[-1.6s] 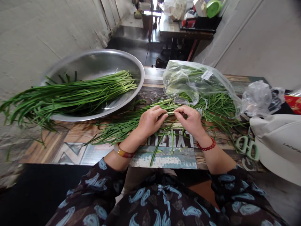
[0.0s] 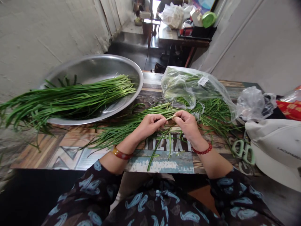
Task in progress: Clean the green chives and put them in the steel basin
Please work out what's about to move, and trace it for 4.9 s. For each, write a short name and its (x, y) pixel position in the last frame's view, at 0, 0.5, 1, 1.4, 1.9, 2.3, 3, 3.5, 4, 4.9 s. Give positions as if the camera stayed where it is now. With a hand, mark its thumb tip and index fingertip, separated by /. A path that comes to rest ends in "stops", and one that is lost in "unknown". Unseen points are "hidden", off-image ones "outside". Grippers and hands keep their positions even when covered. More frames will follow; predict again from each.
small bunch of green chives: (170, 118) (168, 117) (169, 118) (169, 120) (169, 122) (169, 120) (166, 115) (167, 114) (151, 106) (165, 115)
left hand: (168, 120)/(168, 126) (169, 120)/(168, 124) (170, 122)/(168, 127) (169, 122)/(168, 127) (172, 123)/(169, 129) (171, 121)/(165, 126) (165, 119)/(162, 121) (164, 117)/(162, 124) (153, 110)/(156, 111) (164, 118)/(162, 120)
right hand: (174, 118)/(173, 119) (173, 116)/(172, 117) (172, 119)/(172, 121) (172, 116)/(171, 118) (172, 116)/(172, 120) (171, 119)/(171, 122) (176, 120)/(174, 117) (180, 110)/(179, 114) (176, 117)/(176, 118) (174, 115)/(175, 120)

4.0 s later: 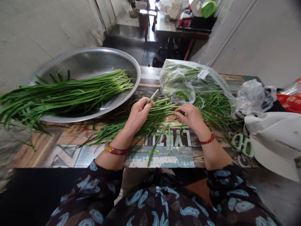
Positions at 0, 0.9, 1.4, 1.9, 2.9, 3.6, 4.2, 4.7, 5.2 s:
small bunch of green chives: (150, 101) (164, 110) (163, 112) (166, 113) stops
left hand: (152, 105)/(154, 107) (162, 114)/(161, 116) (161, 113)/(160, 119) (163, 113)/(164, 116) (163, 117)/(161, 120) (162, 114)/(159, 118) (165, 115)/(160, 118) stops
right hand: (175, 112)/(175, 114) (173, 111)/(174, 115) (179, 106)/(176, 111) (174, 108)/(170, 111) (172, 114)/(171, 101) (178, 110)/(176, 112) (170, 112)/(169, 113) (169, 115)/(168, 110) (182, 103)/(180, 106)

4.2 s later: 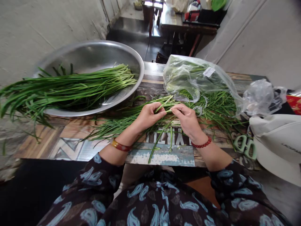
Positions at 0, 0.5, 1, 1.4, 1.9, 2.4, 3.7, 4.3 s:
small bunch of green chives: (168, 110) (168, 110) (167, 111) (168, 111) (170, 110) (169, 108) (156, 103) (162, 106)
left hand: (167, 113)/(163, 116) (167, 114)/(162, 116) (167, 113)/(162, 116) (167, 114)/(164, 117) (170, 114)/(162, 121) (166, 110)/(165, 117) (161, 104)/(154, 112) (165, 108)/(164, 114)
right hand: (172, 109)/(171, 111) (172, 113)/(171, 108) (186, 101)/(184, 104) (183, 105)/(180, 105) (174, 109)/(174, 112) (177, 110)/(175, 108) (178, 112)/(177, 112) (184, 103)/(180, 107)

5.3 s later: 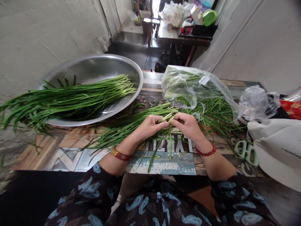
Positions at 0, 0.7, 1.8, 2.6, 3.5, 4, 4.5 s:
small bunch of green chives: (166, 119) (165, 117) (163, 116) (166, 117) (129, 111) (108, 109) (152, 108)
left hand: (171, 124)/(164, 129) (168, 121)/(165, 127) (168, 121)/(164, 126) (170, 122)/(166, 128) (127, 96)/(132, 105) (111, 102)/(120, 108) (153, 112)/(147, 118)
right hand: (170, 121)/(173, 125) (177, 118)/(175, 117) (175, 117)/(174, 113) (175, 114)/(174, 118) (178, 112)/(178, 115) (166, 121)/(161, 116) (178, 115)/(175, 115)

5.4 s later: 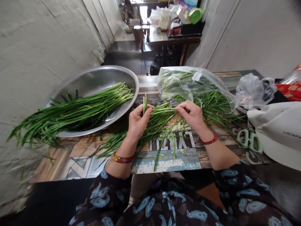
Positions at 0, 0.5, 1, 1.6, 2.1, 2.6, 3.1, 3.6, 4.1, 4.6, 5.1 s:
small bunch of green chives: (145, 108) (154, 113) (159, 117) (150, 110) (150, 112) (157, 115) (161, 117) (152, 113) (160, 116) stops
left hand: (152, 109)/(153, 109) (160, 115)/(161, 116) (163, 119)/(154, 126) (155, 111)/(154, 119) (157, 113)/(155, 118) (163, 118)/(163, 120) (164, 120)/(157, 127) (161, 115)/(157, 121) (164, 119)/(161, 125) stops
right hand: (178, 108)/(177, 111) (173, 113)/(172, 114) (181, 105)/(178, 109) (169, 123)/(171, 123) (170, 120)/(170, 121) (170, 116)/(172, 120) (177, 109)/(178, 113) (174, 121)/(176, 124) (169, 118)/(168, 119) (168, 116)/(168, 118) (180, 106)/(180, 111)

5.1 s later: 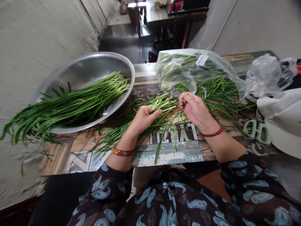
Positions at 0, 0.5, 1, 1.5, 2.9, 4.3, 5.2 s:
small bunch of green chives: (158, 108) (161, 110) (162, 110) (151, 105) (163, 112) (152, 105) (159, 108)
left hand: (163, 112)/(160, 118) (165, 113)/(160, 122) (168, 113)/(161, 120) (158, 106)/(158, 110) (168, 116)/(161, 122) (159, 107)/(160, 105) (161, 112)/(159, 116)
right hand: (181, 96)/(180, 102) (171, 106)/(172, 108) (172, 115)/(160, 99) (173, 108)/(170, 109) (168, 108)/(173, 117) (171, 106)/(171, 109) (171, 104)/(172, 107)

